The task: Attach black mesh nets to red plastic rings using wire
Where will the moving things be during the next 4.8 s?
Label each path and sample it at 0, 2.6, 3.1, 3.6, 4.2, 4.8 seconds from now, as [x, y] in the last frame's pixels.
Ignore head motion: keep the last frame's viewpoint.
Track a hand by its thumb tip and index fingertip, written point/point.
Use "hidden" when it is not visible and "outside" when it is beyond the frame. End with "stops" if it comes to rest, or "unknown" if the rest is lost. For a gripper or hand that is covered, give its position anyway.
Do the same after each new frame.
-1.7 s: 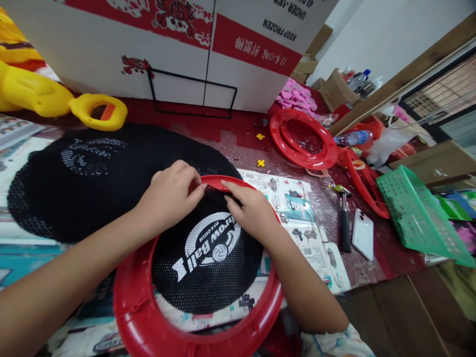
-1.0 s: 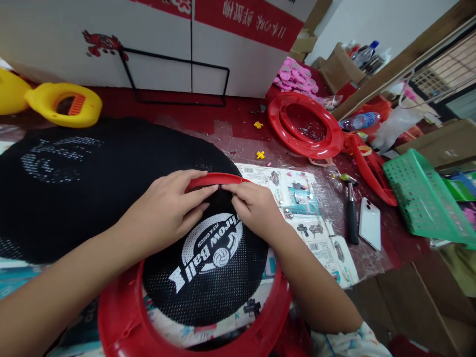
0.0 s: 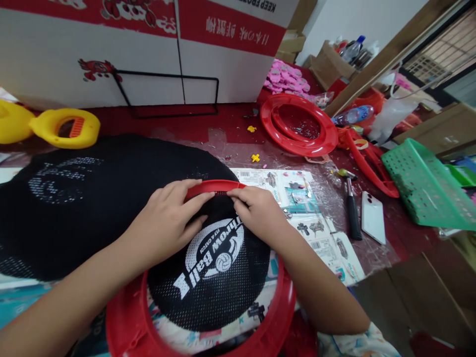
red plastic ring: [217, 185] [230, 186] [230, 186] [233, 188] [200, 197] [218, 192]
black mesh net with Throw Ball logo: [210, 259] [215, 253] [214, 253] [216, 256] [194, 271] [195, 267]
right hand: [236, 198]/[224, 194] [240, 194]/[231, 196] [240, 194]/[231, 195] [245, 201]/[236, 199] [217, 213]/[212, 216] [226, 207]/[213, 204]

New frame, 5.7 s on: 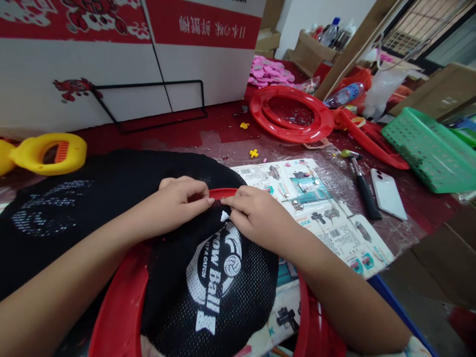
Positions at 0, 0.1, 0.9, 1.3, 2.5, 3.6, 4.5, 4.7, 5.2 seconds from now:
red plastic ring: [221, 193] [221, 193] [234, 196] [230, 195] [233, 196] [230, 200] stops
left hand: [216, 198]/[204, 207] [216, 198]/[204, 207] [215, 205]/[225, 198] [212, 209]/[232, 204] [215, 210]/[224, 204] [209, 223]/[229, 213] [209, 222]/[230, 208] stops
right hand: [231, 206]/[221, 206] [230, 206]/[221, 206] [242, 204]/[240, 207] [249, 203]/[237, 207] [246, 214]/[241, 210] [248, 213]/[229, 217] [246, 209]/[233, 214] [245, 208]/[233, 213] [246, 215]/[237, 215]

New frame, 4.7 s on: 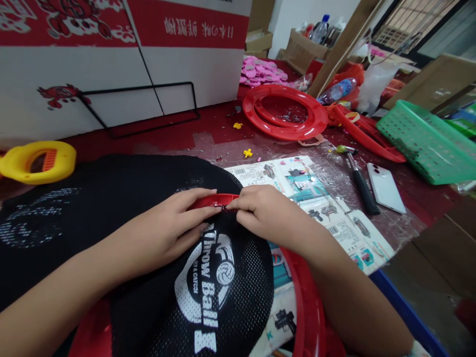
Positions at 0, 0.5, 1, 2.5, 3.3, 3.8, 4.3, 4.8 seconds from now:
red plastic ring: [222, 200] [221, 201] [224, 200] [218, 200] [211, 208] [208, 208] [207, 206] [209, 204]
black mesh net with Throw Ball logo: [198, 283] [198, 283] [192, 287] [178, 296] [165, 314] [163, 313] [166, 313] [170, 314]
left hand: [202, 223]/[223, 207] [202, 222]/[222, 208] [205, 231]/[219, 208] [178, 223]/[194, 200] [195, 219]/[201, 216] [193, 227]/[195, 224] [197, 216]/[192, 220] [201, 209]/[198, 214]
right hand: [238, 208]/[227, 213] [240, 215]/[231, 215] [242, 216]/[228, 221] [233, 230]/[237, 237] [209, 250]/[210, 251] [218, 244]/[207, 245] [216, 232]/[204, 228] [221, 221]/[208, 216]

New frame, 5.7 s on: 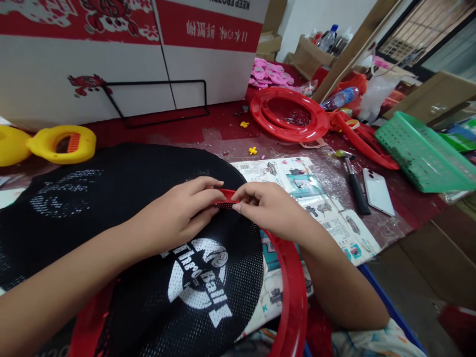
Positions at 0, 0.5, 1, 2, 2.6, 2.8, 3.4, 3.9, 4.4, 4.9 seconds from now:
red plastic ring: [228, 195] [224, 196] [223, 197] [215, 194] [215, 190] [218, 190] [217, 192] [225, 192] stops
left hand: [215, 206]/[225, 201] [213, 211]/[231, 205] [213, 211]/[230, 204] [207, 204]/[210, 204] [207, 195]/[203, 203] [207, 196]/[202, 205] [207, 195]/[203, 202] [210, 213]/[220, 205] [209, 212]/[226, 201] [208, 213]/[227, 201]
right hand: [236, 204]/[230, 203] [246, 206]/[229, 205] [243, 203]/[230, 202] [227, 217]/[217, 210] [226, 209]/[214, 203] [226, 207]/[214, 201] [224, 207]/[217, 203] [234, 207]/[228, 210] [241, 203]/[231, 207] [239, 200]/[235, 204]

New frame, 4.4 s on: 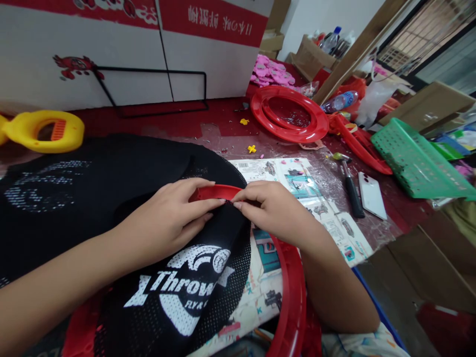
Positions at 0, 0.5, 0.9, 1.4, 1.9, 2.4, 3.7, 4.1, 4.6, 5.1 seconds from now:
red plastic ring: [222, 191] [220, 191] [220, 192] [225, 191] [224, 194] [221, 192] [218, 199] [217, 198] [219, 195] [227, 199]
black mesh net with Throw Ball logo: [178, 284] [180, 281] [178, 281] [171, 290] [172, 289] [172, 286] [173, 310] [170, 308] [175, 302] [176, 300]
left hand: [207, 211]/[224, 200] [205, 211]/[225, 200] [202, 210]/[222, 199] [202, 216]/[225, 200] [202, 218]/[230, 204] [200, 215]/[226, 200] [208, 206]/[209, 210] [205, 203]/[201, 208] [205, 200]/[203, 207] [211, 214]/[224, 202]
right hand: [240, 202]/[230, 207] [238, 199]/[233, 203] [239, 202]/[235, 206] [244, 209]/[234, 212] [247, 201]/[238, 199] [245, 201]/[235, 199] [229, 214]/[209, 214] [229, 214]/[209, 212] [231, 211]/[212, 207] [235, 208]/[232, 205]

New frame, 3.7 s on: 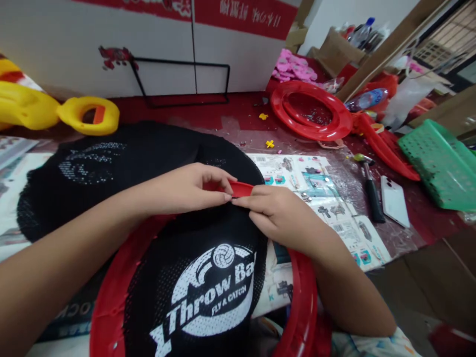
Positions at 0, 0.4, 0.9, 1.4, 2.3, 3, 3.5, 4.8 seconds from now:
black mesh net with Throw Ball logo: [197, 286] [194, 283] [197, 279] [200, 277] [204, 271] [205, 273] [201, 273] [199, 278]
left hand: [230, 195]/[230, 199] [227, 192]/[222, 197] [226, 190]/[224, 196] [232, 203]/[244, 194] [232, 207]/[246, 199] [231, 205]/[242, 198] [228, 204]/[240, 197] [225, 194]/[223, 196]
right hand: [250, 205]/[230, 204] [249, 205]/[229, 201] [250, 202]/[231, 198] [255, 200]/[252, 197] [262, 194]/[252, 194] [254, 194]/[246, 194] [259, 196]/[246, 197] [241, 209]/[237, 208]

